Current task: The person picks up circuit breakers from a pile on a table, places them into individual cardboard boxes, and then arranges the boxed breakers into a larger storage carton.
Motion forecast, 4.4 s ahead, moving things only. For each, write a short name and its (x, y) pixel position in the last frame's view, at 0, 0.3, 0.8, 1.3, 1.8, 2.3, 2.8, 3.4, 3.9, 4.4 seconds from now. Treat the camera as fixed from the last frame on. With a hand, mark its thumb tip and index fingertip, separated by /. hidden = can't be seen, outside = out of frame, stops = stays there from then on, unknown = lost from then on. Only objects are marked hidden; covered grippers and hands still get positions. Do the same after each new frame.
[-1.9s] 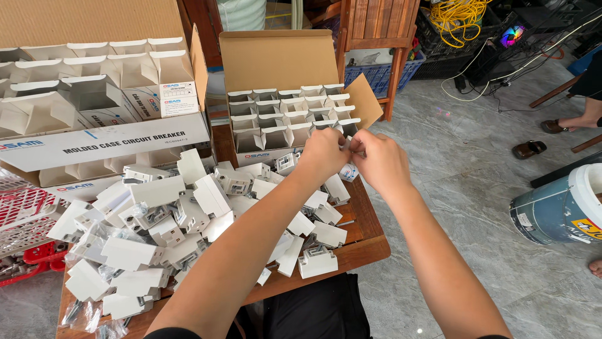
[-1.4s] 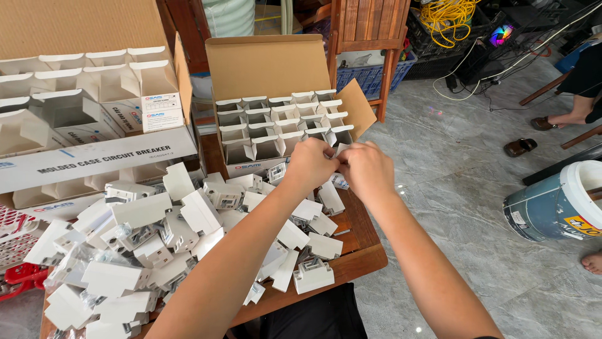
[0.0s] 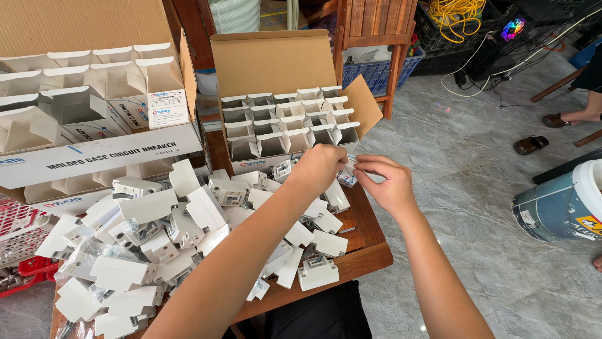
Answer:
small white printed cardboard box: (347, 172) (352, 169) (229, 96) (104, 97) (119, 111) (122, 116) stops
small white printed cardboard box: (85, 115) (85, 115) (85, 115) (82, 105) (80, 94) (77, 81) (180, 118) (338, 170) (332, 173) (332, 173)
white circuit breaker: (337, 197) (337, 197) (337, 197) (337, 197) (337, 197) (337, 197) (337, 197) (337, 197) (335, 196) (321, 217)
left hand: (339, 168)/(341, 168) (333, 170)/(336, 173) (184, 109)/(183, 109) (55, 102)/(78, 79) (54, 100)/(69, 92) (44, 75)/(51, 68) (158, 104)/(148, 81) (340, 257)/(340, 249) (316, 270)/(318, 265) (282, 281)/(285, 261)
right hand: (357, 171)/(356, 166) (353, 178)/(355, 167) (231, 118)/(220, 74) (97, 101)/(81, 71) (120, 118)/(104, 101) (90, 84)/(76, 67) (208, 141)/(237, 118) (342, 181)/(347, 160) (327, 212)/(333, 195) (321, 237)/(313, 223)

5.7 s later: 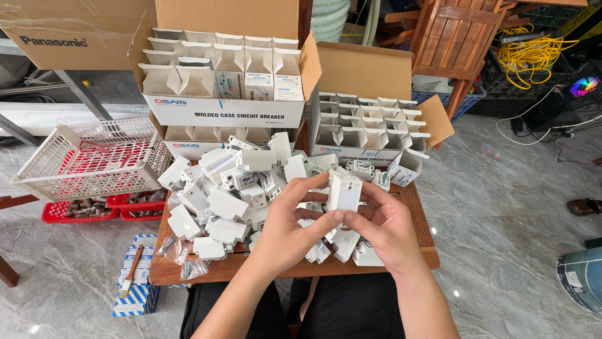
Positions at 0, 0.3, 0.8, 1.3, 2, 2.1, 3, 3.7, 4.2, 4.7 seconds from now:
left hand: (340, 216)/(328, 177) (342, 215)/(335, 180) (332, 199)/(331, 184) (345, 213)/(335, 182) (350, 233)/(342, 171) (347, 221)/(335, 170) (340, 211)/(331, 181) (328, 191)/(325, 169) (352, 215)/(330, 176) (320, 186)/(327, 175)
right hand: (341, 215)/(345, 183) (363, 210)/(345, 188) (341, 228)/(350, 178) (334, 227)/(339, 188) (343, 221)/(344, 189) (342, 221)/(349, 188) (346, 213)/(356, 182) (341, 203)/(359, 172) (335, 205)/(346, 175) (335, 206)/(354, 177)

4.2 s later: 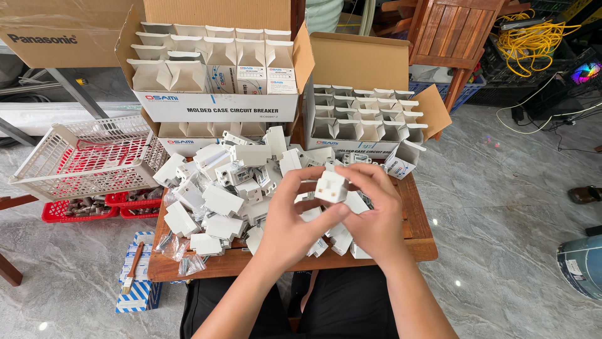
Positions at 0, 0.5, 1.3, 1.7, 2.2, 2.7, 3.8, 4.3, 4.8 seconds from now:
small white printed cardboard box: (403, 160) (403, 160) (403, 160) (403, 160) (417, 149) (410, 153) (408, 159) (411, 159) (408, 163)
white circuit breaker: (331, 186) (335, 183) (331, 192) (401, 189) (412, 170) (427, 157) hidden hidden hidden
left hand: (347, 209)/(325, 170) (314, 181)/(322, 169) (319, 168)/(342, 188) (403, 170)/(403, 173) (402, 150)/(406, 149) (399, 150)/(403, 149) (403, 153)/(406, 141) (396, 154)/(402, 151) (391, 151)/(404, 153)
right hand: (330, 199)/(341, 168) (330, 200)/(349, 170) (343, 222)/(346, 163) (412, 196)/(399, 165) (412, 181)/(420, 165) (426, 161)/(436, 150) (414, 168)/(416, 167) (391, 197)/(387, 192) (327, 251)/(327, 247)

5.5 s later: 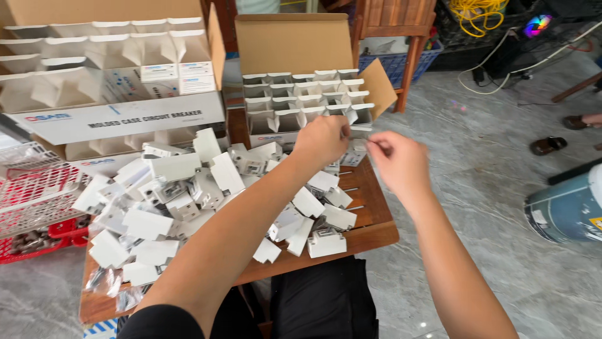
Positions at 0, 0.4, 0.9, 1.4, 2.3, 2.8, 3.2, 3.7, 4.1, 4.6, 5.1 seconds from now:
small white printed cardboard box: (355, 149) (348, 146) (347, 144) (349, 140) (356, 150) (353, 154) (354, 151) (312, 98) (100, 62) (110, 71) (118, 85)
small white printed cardboard box: (73, 88) (73, 88) (73, 88) (73, 88) (73, 88) (73, 88) (73, 88) (73, 88) (70, 85) (65, 82) (59, 79)
left hand: (343, 138)/(346, 137) (343, 142)/(348, 135) (341, 142)/(346, 133) (343, 141)/(347, 134) (348, 153)/(349, 146) (346, 144)/(349, 144) (336, 152)/(339, 151) (300, 103)/(302, 84) (66, 39)/(69, 25) (57, 84)/(73, 69) (26, 48)/(46, 43)
right hand: (371, 145)/(369, 139) (355, 141)/(351, 136) (352, 141)/(349, 136) (348, 145)/(348, 142) (363, 148)/(365, 132) (364, 148)/(360, 140) (360, 157)/(357, 144) (315, 113)/(309, 72) (101, 60)/(76, 23) (108, 76)/(91, 52) (98, 66)/(88, 63)

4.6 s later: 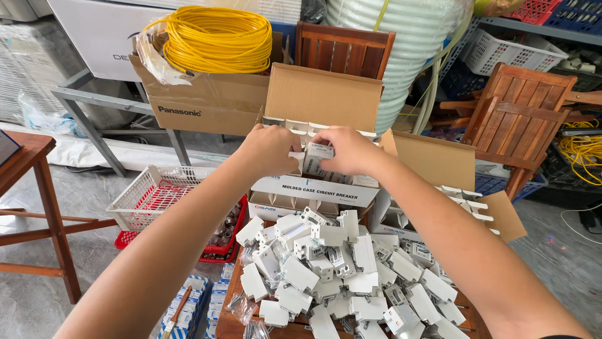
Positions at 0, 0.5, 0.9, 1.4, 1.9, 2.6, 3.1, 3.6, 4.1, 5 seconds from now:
small white printed cardboard box: (294, 159) (295, 159) (357, 189) (489, 268) (479, 269) (481, 268) (486, 276) stops
white circuit breaker: (404, 320) (404, 320) (404, 320) (404, 320) (405, 324) (420, 311) (413, 316) (416, 320) (400, 304) (405, 301)
left hand: (291, 161)/(299, 152) (295, 140)/(302, 138) (362, 168)/(370, 164) (425, 294)/(432, 289) outside/(400, 308) (425, 315)/(421, 313) (406, 313)/(429, 326) (407, 311)/(431, 331) (408, 322)/(407, 308) (410, 312)/(401, 289)
right hand: (323, 164)/(315, 145) (326, 159)/(317, 154) (367, 206)/(366, 178) (493, 282)/(503, 266) (483, 295)/(513, 272) (470, 279)/(480, 262) (483, 288)/(512, 273) (447, 335)/(436, 291) (397, 325)/(419, 318) (402, 332)/(413, 288)

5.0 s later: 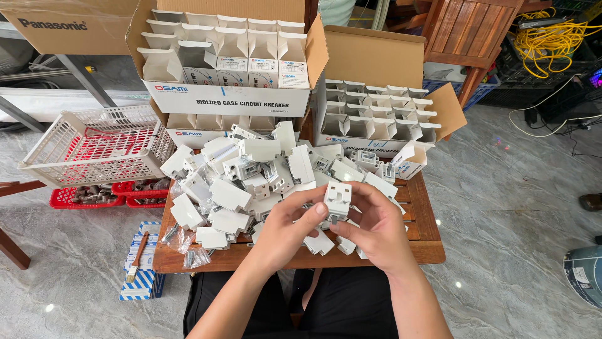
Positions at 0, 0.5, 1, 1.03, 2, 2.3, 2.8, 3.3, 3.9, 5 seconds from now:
white circuit breaker: (338, 202) (338, 207) (340, 199) (341, 200) (333, 197) (337, 192) (336, 183) (337, 195) (338, 183) (336, 191)
left hand: (329, 206)/(329, 189) (345, 233)/(338, 183) (340, 213)/(337, 176) (339, 214)/(338, 179) (333, 199)/(332, 181) (348, 209)/(337, 179) (333, 197)/(325, 163) (346, 221)/(329, 172) (337, 206)/(330, 167) (338, 193)/(330, 172)
right hand: (328, 229)/(340, 186) (345, 211)/(336, 187) (358, 213)/(346, 173) (359, 213)/(344, 177) (327, 221)/(333, 182) (359, 191)/(335, 183) (332, 206)/(340, 164) (334, 208)/(342, 176) (330, 212)/(339, 168) (333, 210)/(340, 174)

